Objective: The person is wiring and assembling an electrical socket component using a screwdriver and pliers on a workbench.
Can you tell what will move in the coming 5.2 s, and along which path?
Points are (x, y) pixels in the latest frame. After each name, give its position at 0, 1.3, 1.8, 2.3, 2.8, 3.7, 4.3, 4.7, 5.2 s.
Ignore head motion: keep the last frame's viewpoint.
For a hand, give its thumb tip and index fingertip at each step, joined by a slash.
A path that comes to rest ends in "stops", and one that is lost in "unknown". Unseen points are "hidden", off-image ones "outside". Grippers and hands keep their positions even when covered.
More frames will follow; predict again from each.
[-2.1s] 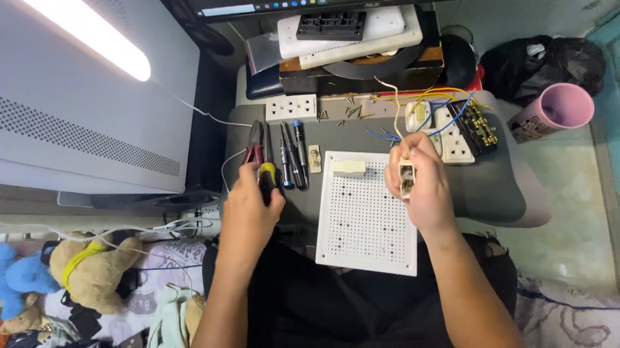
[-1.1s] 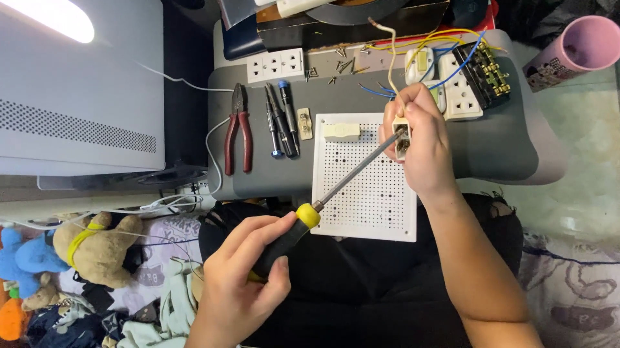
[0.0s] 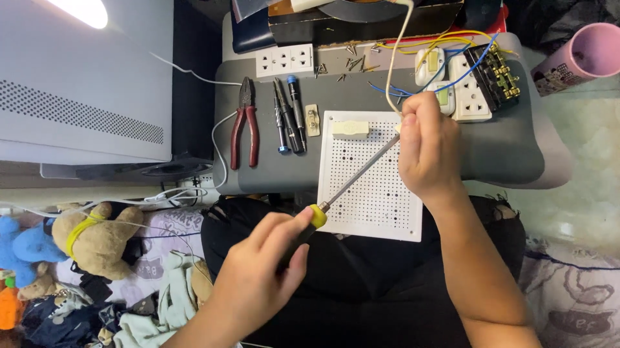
yellow and black screwdriver: (317, 216) (311, 220) (317, 212) (251, 144) (274, 129) stops
cream fuse socket with brass contacts: (400, 129) (394, 136) (413, 130) (430, 149) (404, 164) (381, 143) (388, 148) (389, 165) (396, 157)
short beige wire: (395, 50) (375, 59) (399, 54) (385, 74) (379, 142) (362, 139) (361, 139) (361, 156) (367, 155)
left hand: (303, 248)/(308, 212) (301, 245)/(306, 208) (311, 222)/(317, 205) (257, 167)/(248, 138) (387, 138)/(386, 123) (345, 127)/(349, 127) (347, 131)/(350, 128) (352, 144)/(360, 148) (355, 143)/(363, 151)
right hand: (411, 117)/(405, 121) (406, 127)/(398, 127) (430, 117)/(415, 122) (417, 118)/(420, 128) (388, 131)/(354, 139) (377, 154)/(365, 131) (363, 157)/(371, 123) (363, 176)/(369, 141) (381, 173)/(373, 144)

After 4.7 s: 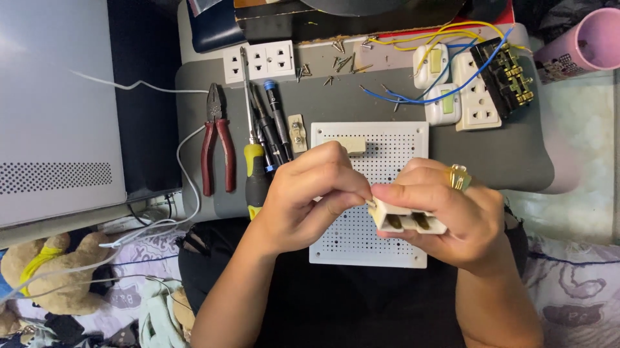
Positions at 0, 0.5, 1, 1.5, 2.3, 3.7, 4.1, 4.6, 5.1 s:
cream fuse socket with brass contacts: (408, 218) (415, 207) (411, 217) (410, 198) (454, 168) (433, 189) (423, 184) (421, 183) (448, 160)
short beige wire: (369, 203) (377, 202) (394, 221) (379, 196) hidden (354, 174) stops
black precision screwdriver with blue cap: (279, 117) (279, 117) (279, 117) (279, 117) (279, 117) (277, 106) (258, 176) (348, 248) (370, 193)
left hand: (360, 194)/(369, 196) (365, 197)/(374, 200) (371, 218)/(380, 218) (364, 192)/(364, 186) (382, 170)/(388, 156) (283, 121)/(261, 124) (286, 175)/(153, 124) (383, 242)/(331, 259) (363, 195)/(371, 193)
right hand: (375, 232)/(380, 186) (397, 227)/(383, 188) (418, 234)/(399, 207) (394, 219)/(383, 181) (424, 184)/(441, 148) (478, 159)/(413, 179) (463, 161)/(409, 170) (461, 156)/(406, 167) (496, 142)/(439, 134)

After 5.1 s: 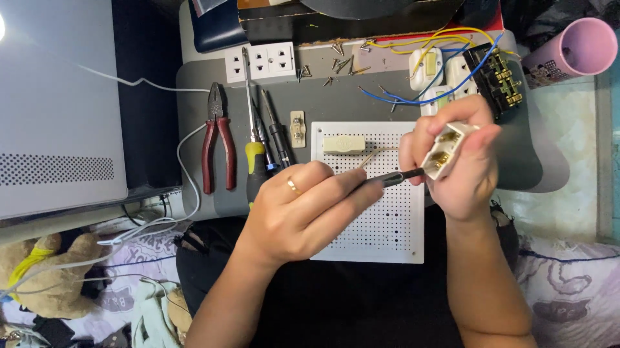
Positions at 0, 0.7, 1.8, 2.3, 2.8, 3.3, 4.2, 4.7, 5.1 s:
cream fuse socket with brass contacts: (446, 152) (462, 206) (446, 234) (439, 229) (440, 223) (439, 221) (439, 218) (437, 211) (439, 204)
black precision screwdriver with blue cap: (373, 184) (376, 207) (348, 224) (375, 217) (376, 213) (377, 211) (380, 208) (380, 203) (376, 199)
left hand: (366, 186)/(374, 183) (387, 208)/(371, 214) (351, 212)/(366, 224) (351, 212)/(357, 219) (341, 208)/(352, 219) (345, 208)/(355, 213) (347, 208)/(361, 209) (343, 204)/(360, 203) (341, 199)/(357, 198)
right hand: (492, 133)/(436, 129) (512, 236)/(463, 192) (497, 278)/(456, 232) (490, 269)/(453, 222) (490, 262)/(451, 215) (490, 259)/(453, 214) (488, 256)/(454, 210) (484, 245)/(446, 200) (482, 237)/(446, 190)

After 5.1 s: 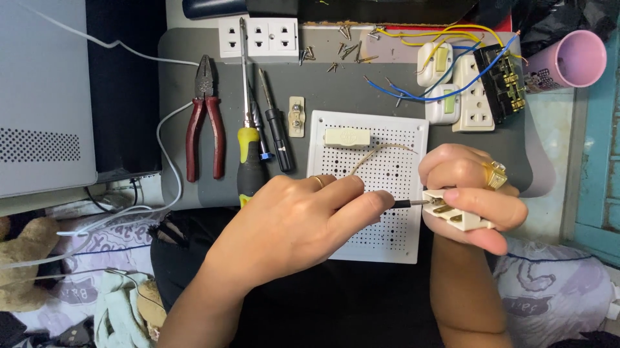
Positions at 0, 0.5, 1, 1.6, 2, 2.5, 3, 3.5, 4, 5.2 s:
cream fuse socket with brass contacts: (455, 212) (450, 214) (449, 221) (459, 212) (481, 247) (488, 213) (463, 157) (455, 155) (430, 127) (428, 150)
black precision screwdriver with blue cap: (395, 204) (394, 205) (399, 210) (393, 209) (348, 161) (329, 129) (327, 129) (328, 132) (335, 138) (333, 135)
small terminal screw: (435, 201) (431, 204) (430, 210) (426, 208) (393, 148) (362, 113) (361, 111) (363, 114) (375, 124) (373, 121)
left hand: (350, 200)/(369, 200) (356, 200)/(372, 198) (342, 201)/(377, 198) (367, 206)/(368, 202) (344, 168)/(342, 156) (325, 135)/(319, 126) (324, 133)/(320, 126) (326, 135)/(322, 128) (330, 141)/(331, 134) (329, 138)/(330, 130)
right hand: (502, 250)/(463, 197) (492, 253)/(454, 202) (497, 262)/(460, 212) (514, 251)/(472, 201) (553, 287)/(500, 241) (558, 207)/(491, 197) (503, 129)/(452, 128) (499, 129)/(450, 128) (427, 126)/(429, 120) (418, 162)/(442, 135)

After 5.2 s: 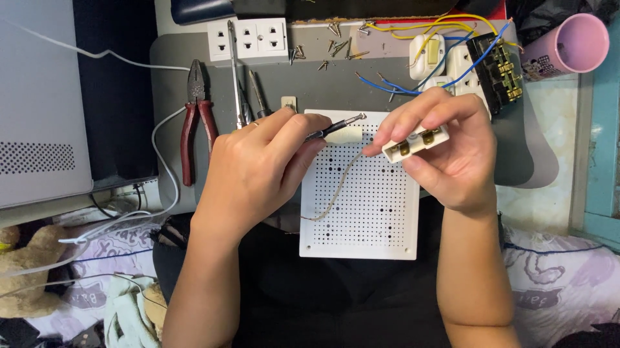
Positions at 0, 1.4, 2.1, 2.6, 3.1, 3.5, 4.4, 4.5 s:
cream fuse socket with brass contacts: (416, 143) (406, 159) (407, 133) (403, 128) (433, 117) hidden hidden hidden
short beige wire: (344, 174) (344, 174) (344, 174) (344, 174) (344, 174) (345, 171) (367, 144) (367, 145)
black precision screwdriver with blue cap: (322, 132) (323, 131) (331, 142) (314, 127) (307, 123) (312, 112) (329, 114) (334, 115)
small terminal screw: (362, 116) (364, 117) (373, 130) (334, 102) (295, 75) stops
left hand: (318, 136)/(319, 128) (314, 135)/(317, 126) (326, 145)/(324, 138) (310, 135)/(317, 123) (320, 159)/(312, 146) (297, 146)/(340, 115) (344, 145)/(347, 144) (345, 144)/(352, 143)
right hand: (407, 156)/(429, 128) (412, 171)/(420, 140) (374, 126)/(373, 122) (380, 125)/(380, 109) (421, 107)/(426, 111) (388, 148)/(391, 137) (383, 140)/(380, 147) (385, 142)/(380, 150)

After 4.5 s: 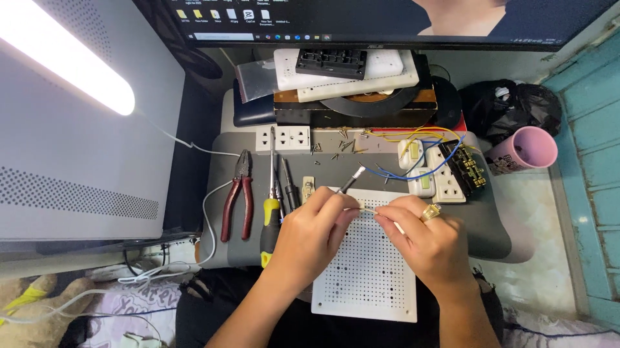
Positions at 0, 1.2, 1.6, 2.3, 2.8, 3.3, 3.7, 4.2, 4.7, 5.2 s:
cream fuse socket with brass contacts: hidden (404, 234) (402, 236) (404, 233) (403, 231) (406, 226) (411, 209) (403, 216) stops
short beige wire: (367, 210) (346, 261) (354, 243) (358, 262) (345, 232) (346, 237) (340, 240) (389, 232) (384, 228) (383, 225)
black precision screwdriver with blue cap: (344, 189) (350, 201) (362, 208) (359, 203) (354, 198) (355, 200) (351, 204) (363, 224) stops
left hand: (352, 209)/(357, 208) (358, 219)/(358, 228) (367, 229)/(366, 237) (365, 228)/(366, 232) (365, 221)/(369, 223) (367, 223)/(369, 224) (366, 221)/(369, 222) (368, 227)/(376, 234) (370, 225)/(370, 234) (364, 223)/(367, 239)
right hand: (379, 208)/(376, 213) (386, 217)/(377, 220) (385, 218)/(377, 222) (387, 217)/(382, 219) (389, 216)/(383, 216) (385, 210)/(382, 214) (427, 186)/(407, 183) (428, 186)/(400, 194) (431, 188)/(401, 193) (427, 193)/(408, 194)

